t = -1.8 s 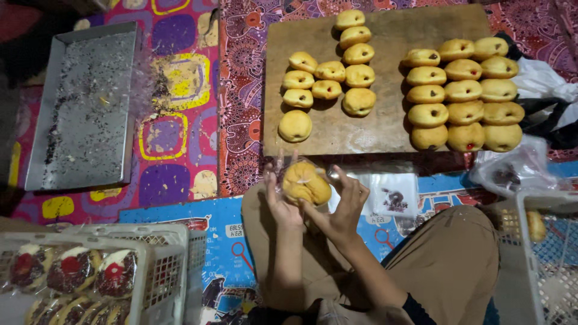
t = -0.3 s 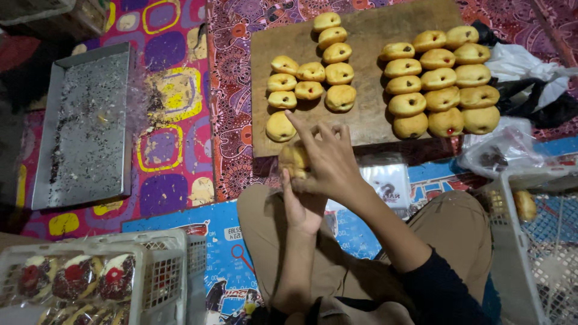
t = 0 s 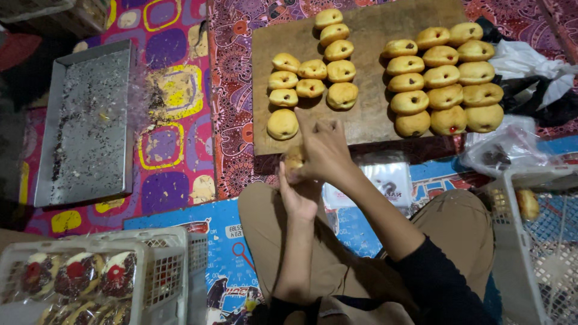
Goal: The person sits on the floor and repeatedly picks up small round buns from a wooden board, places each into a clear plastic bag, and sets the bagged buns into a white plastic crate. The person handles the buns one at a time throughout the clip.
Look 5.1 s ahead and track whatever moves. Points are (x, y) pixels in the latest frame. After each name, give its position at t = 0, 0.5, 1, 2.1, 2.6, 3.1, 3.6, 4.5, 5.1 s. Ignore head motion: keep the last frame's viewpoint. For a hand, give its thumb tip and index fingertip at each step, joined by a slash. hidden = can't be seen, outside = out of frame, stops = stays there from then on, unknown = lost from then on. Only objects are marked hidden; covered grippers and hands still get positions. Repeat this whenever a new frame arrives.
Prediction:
round golden bun: (294, 161) (295, 172) (283, 160) (296, 164) (290, 165) (293, 167) (298, 167) (307, 172) (310, 171)
clear plastic bag with dark logo: (292, 162) (292, 173) (288, 165) (295, 166) (290, 168) (290, 169) (300, 170) (304, 180) (307, 179)
left hand: (280, 167)/(297, 155) (286, 166)/(304, 149) (276, 169)/(292, 145) (298, 171)/(308, 150) (294, 189)/(307, 147) (286, 172)/(298, 147) (288, 172)/(302, 150) (289, 183)/(308, 161) (292, 181)/(309, 159)
right hand: (294, 181)/(302, 109) (284, 166)/(280, 131) (326, 157)/(317, 149) (316, 188)/(310, 163) (296, 193)/(299, 155) (318, 203)/(313, 170) (340, 186)/(325, 172) (331, 190)/(330, 158) (353, 194)/(343, 162)

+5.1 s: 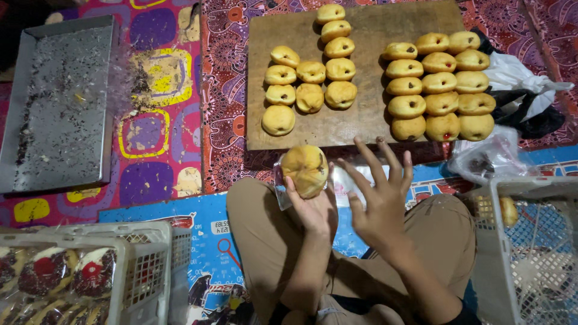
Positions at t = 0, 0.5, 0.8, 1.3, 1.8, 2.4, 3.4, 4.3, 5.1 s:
round golden bun: (304, 170) (328, 194) (330, 195) (332, 196) (334, 197) (334, 197) (331, 194) (361, 239) (339, 205)
clear plastic bag with dark logo: (301, 178) (324, 197) (327, 198) (328, 198) (330, 199) (331, 201) (324, 196) (363, 243) (343, 205)
left hand: (285, 179)/(303, 157) (305, 195)/(324, 176) (308, 193)/(331, 176) (311, 193)/(336, 175) (311, 193)/(337, 178) (314, 195)/(334, 179) (309, 198)/(333, 185) (357, 242)/(353, 218) (342, 213)/(334, 200)
right hand: (350, 196)/(342, 163) (363, 211)/(371, 165) (381, 211)/(383, 164) (368, 223)/(375, 197) (385, 216)/(372, 182) (364, 206)/(355, 177) (342, 209)/(363, 185) (370, 243)/(368, 209) (376, 209)/(372, 186)

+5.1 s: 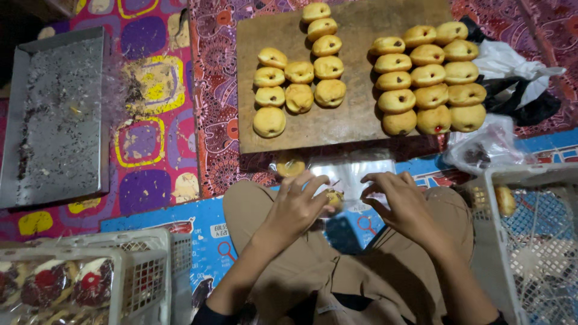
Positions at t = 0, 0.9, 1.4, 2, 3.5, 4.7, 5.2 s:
round golden bun: (331, 201) (327, 210) (318, 225) (265, 224) (300, 183) (571, 197) (576, 200)
clear plastic bag with dark logo: (334, 201) (326, 208) (322, 225) (265, 222) (300, 180) (571, 197) (576, 200)
bun in clear wrapper: (290, 167) (290, 167) (290, 167) (290, 167) (298, 187) (552, 199) (555, 200)
left hand: (333, 209)/(325, 197) (319, 248)/(313, 241) (310, 242)/(309, 227) (232, 190)/(229, 192) (294, 165)/(296, 168) (376, 172)/(381, 170) (345, 187)/(355, 187)
right hand: (368, 204)/(362, 181) (333, 230)/(332, 217) (442, 177)/(428, 148) (280, 184)/(287, 190) (310, 173)/(306, 175) (541, 197)/outside outside

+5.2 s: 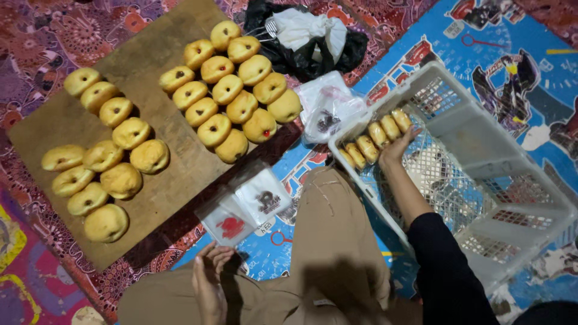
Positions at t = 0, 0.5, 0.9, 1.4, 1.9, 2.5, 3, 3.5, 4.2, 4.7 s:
round golden bun: (401, 121) (381, 135) stops
clear plastic bag with dark logo: (401, 121) (381, 135) stops
bun in clear wrapper: (390, 127) (369, 144) stops
round golden bun: (106, 223) (106, 223) (106, 223) (106, 223) (106, 223) (121, 275) (132, 279) (147, 279) outside outside
clear plastic bag with dark logo: (264, 196) (264, 196) (260, 204) (257, 209) (107, 298) (83, 314) (100, 297) (126, 291) outside outside
left hand: (197, 258)/(216, 242) (165, 297)/(133, 298) (161, 319)/(141, 314) (259, 231)/(263, 219) outside/(70, 316) outside/(61, 311) outside/(70, 294) (116, 299)/(133, 267) (192, 309)/(198, 299) outside/(109, 311)
right hand: (418, 127)/(418, 122) (272, 206)/(265, 197) (254, 197)/(251, 195) (257, 234)/(244, 225) (108, 310)/(95, 291) (100, 313)/(93, 277) (122, 323)/(109, 292) (158, 310)/(139, 321) outside (204, 257)/(200, 224)

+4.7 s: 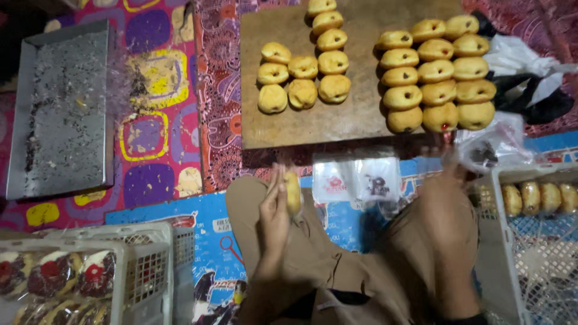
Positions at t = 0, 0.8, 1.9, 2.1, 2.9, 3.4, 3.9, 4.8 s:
round golden bun: (292, 192) (297, 209) (292, 164) (281, 163) stops
clear plastic bag with dark logo: (292, 192) (296, 209) (292, 163) (281, 163) stops
round golden bun: (303, 94) (303, 94) (303, 94) (303, 94) (303, 94) (303, 94) (300, 124) (286, 172)
clear plastic bag with red logo: (333, 180) (333, 180) (334, 183) (332, 183) (346, 169) (227, 176) (240, 169) (284, 167)
left hand: (286, 187)/(287, 172) (281, 189)/(286, 194) (283, 161)/(276, 160) (301, 167)/(293, 159) (361, 210)/(367, 198) (212, 165)/(220, 159) (211, 165)/(226, 154) (278, 174)/(287, 146)
right hand: (371, 184)/(390, 156) (314, 203)/(319, 183) (339, 169)/(338, 168) (340, 171)/(340, 170) (338, 186)/(334, 158) (274, 149)/(277, 132) (292, 134)/(294, 113) (311, 203)/(303, 182)

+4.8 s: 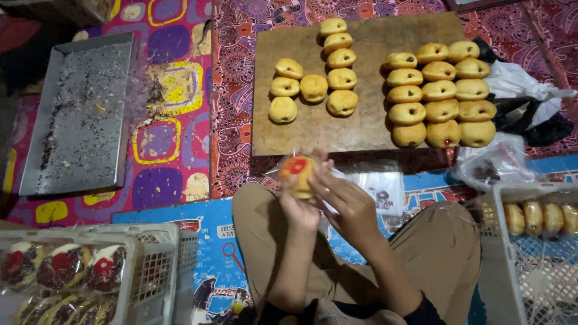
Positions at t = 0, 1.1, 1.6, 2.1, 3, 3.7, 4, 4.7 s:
round golden bun: (299, 177) (330, 244) (300, 223) (327, 240) (314, 193) (291, 212) (274, 215) (289, 171)
clear plastic bag with red logo: (298, 172) (335, 245) (306, 219) (330, 230) (315, 193) (292, 213) (275, 214) (289, 171)
left hand: (293, 177)/(303, 152) (335, 231)/(334, 230) (296, 208)/(301, 206) (315, 234)/(321, 222) (298, 219)/(288, 204) (266, 201)/(266, 202) (259, 215)/(256, 222) (283, 166)/(275, 165)
right hand: (323, 206)/(318, 185) (337, 225)/(330, 210) (429, 171)/(431, 156) (326, 218)/(319, 198) (311, 214)/(326, 178) (311, 187)/(307, 190) (297, 216)/(299, 220) (342, 192)/(344, 186)

